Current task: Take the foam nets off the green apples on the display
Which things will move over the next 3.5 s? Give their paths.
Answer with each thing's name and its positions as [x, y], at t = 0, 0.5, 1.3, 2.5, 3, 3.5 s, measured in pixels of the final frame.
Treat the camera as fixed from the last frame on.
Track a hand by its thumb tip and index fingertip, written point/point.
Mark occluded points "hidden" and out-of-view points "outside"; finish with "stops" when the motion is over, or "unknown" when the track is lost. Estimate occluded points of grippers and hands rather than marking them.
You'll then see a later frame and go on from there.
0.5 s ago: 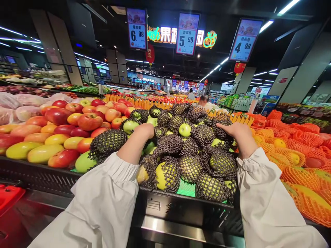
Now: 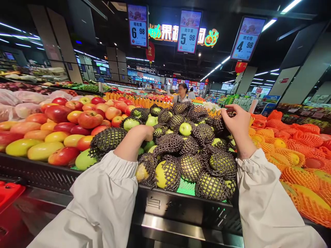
green apple: hidden hidden hidden [171, 109] [166, 116] [168, 114]
black foam net: [221, 122] [212, 128] [213, 126] [222, 113] [206, 116] [202, 115]
right hand: [220, 112]/[223, 110] [206, 126]/[208, 124] [216, 125]/[216, 122] [223, 109]/[219, 102] [201, 123]/[208, 105] [205, 119]/[209, 118]

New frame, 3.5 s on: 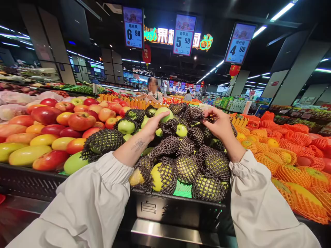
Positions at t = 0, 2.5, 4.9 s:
green apple: [164, 115] [181, 138] [177, 123]
black foam net: [198, 116] [200, 122] [177, 120]
left hand: [169, 112]/[169, 116] [185, 144]/[189, 134] unknown
right hand: [201, 119]/[205, 118] [196, 121]/[199, 120] [193, 124]/[198, 126]

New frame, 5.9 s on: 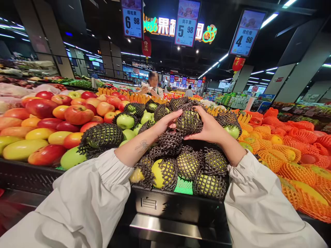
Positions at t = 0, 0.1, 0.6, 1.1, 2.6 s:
green apple: [189, 123] [189, 124] [231, 101] [214, 114] hidden
black foam net: [189, 121] [189, 122] [236, 98] [213, 114] hidden
right hand: [183, 139]/[186, 110] [184, 138]/[188, 113] [217, 107]/[243, 90] [204, 119]/[219, 110] [207, 102]/[205, 113]

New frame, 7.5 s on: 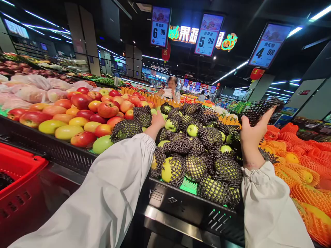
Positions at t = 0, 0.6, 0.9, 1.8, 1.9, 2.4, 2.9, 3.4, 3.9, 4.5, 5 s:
black foam net: [261, 110] [246, 109] [228, 112] [211, 127] [212, 126] [209, 125] [172, 94] hidden hidden hidden hidden
green apple: [162, 116] [163, 108] [179, 95] [203, 127] [204, 127] [201, 128] [169, 102] [157, 114] [162, 118] hidden hidden
green apple in black foam net: hidden hidden hidden hidden hidden hidden hidden [236, 132] [238, 133] [218, 123] [190, 114]
left hand: [173, 117]/[169, 112] [168, 114]/[161, 100] [182, 109]/[178, 84] [193, 129]/[211, 122] [194, 128]/[208, 115] [203, 145]/[207, 113] [177, 111]/[161, 89] [167, 121]/[156, 109] [170, 117]/[160, 107] [205, 139]/[210, 105] [192, 125]/[188, 104]
right hand: [243, 117]/[274, 103] [242, 120]/[258, 98] [222, 122]/[232, 104] [204, 142]/[207, 119] [204, 143]/[207, 118] [200, 143]/[205, 115] [249, 118]/[253, 120] [230, 136]/[233, 136] [232, 138]/[246, 132] [217, 125]/[219, 115] [224, 120]/[220, 134]

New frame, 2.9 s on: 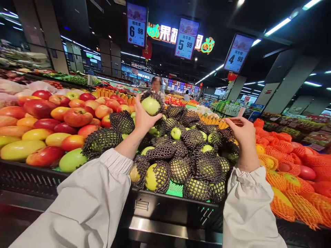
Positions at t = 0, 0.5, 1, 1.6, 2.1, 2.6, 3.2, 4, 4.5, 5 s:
green apple: [151, 106] [139, 118] [145, 122] hidden hidden hidden hidden hidden hidden hidden
green apple in black foam net: hidden [216, 132] [217, 132] [198, 126] [172, 118] [176, 115] [183, 117] [175, 116] [180, 121] [182, 135]
left hand: [160, 115]/[141, 94] [150, 125]/[138, 113] [153, 121]/[141, 111] [187, 143]/[190, 110] [175, 128]/[170, 108] [174, 122]/[170, 111] [179, 127]/[174, 113] [167, 109]/[173, 113] [173, 118]/[176, 119] [180, 132]/[182, 131]
right hand: [224, 119]/[228, 121] [210, 136]/[213, 135] [213, 137]/[224, 130] [196, 129]/[199, 118] [204, 121]/[202, 134] [217, 123]/[215, 120] [189, 132]/[193, 120] [179, 136]/[178, 137] [180, 133]/[190, 122] [179, 146]/[182, 122]

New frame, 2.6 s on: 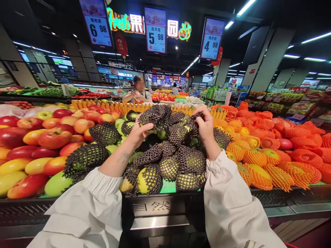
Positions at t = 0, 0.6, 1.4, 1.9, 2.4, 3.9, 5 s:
green apple in black foam net: [155, 117] [162, 118] [154, 118] [160, 123] [165, 136] hidden hidden
black foam net: hidden hidden hidden hidden hidden [223, 139] [207, 108]
left hand: [154, 125]/[150, 114] [159, 130]/[154, 115] [144, 114]/[154, 115] [152, 121]/[157, 121] [162, 133]/[166, 131] [158, 121]/[166, 127] [132, 132]/[127, 133]
right hand: [196, 117]/[193, 116] [171, 131]/[173, 119] [162, 137]/[162, 138] [162, 134]/[170, 122] [164, 146]/[162, 123] [215, 136]/[223, 137] [213, 113]/[213, 106]

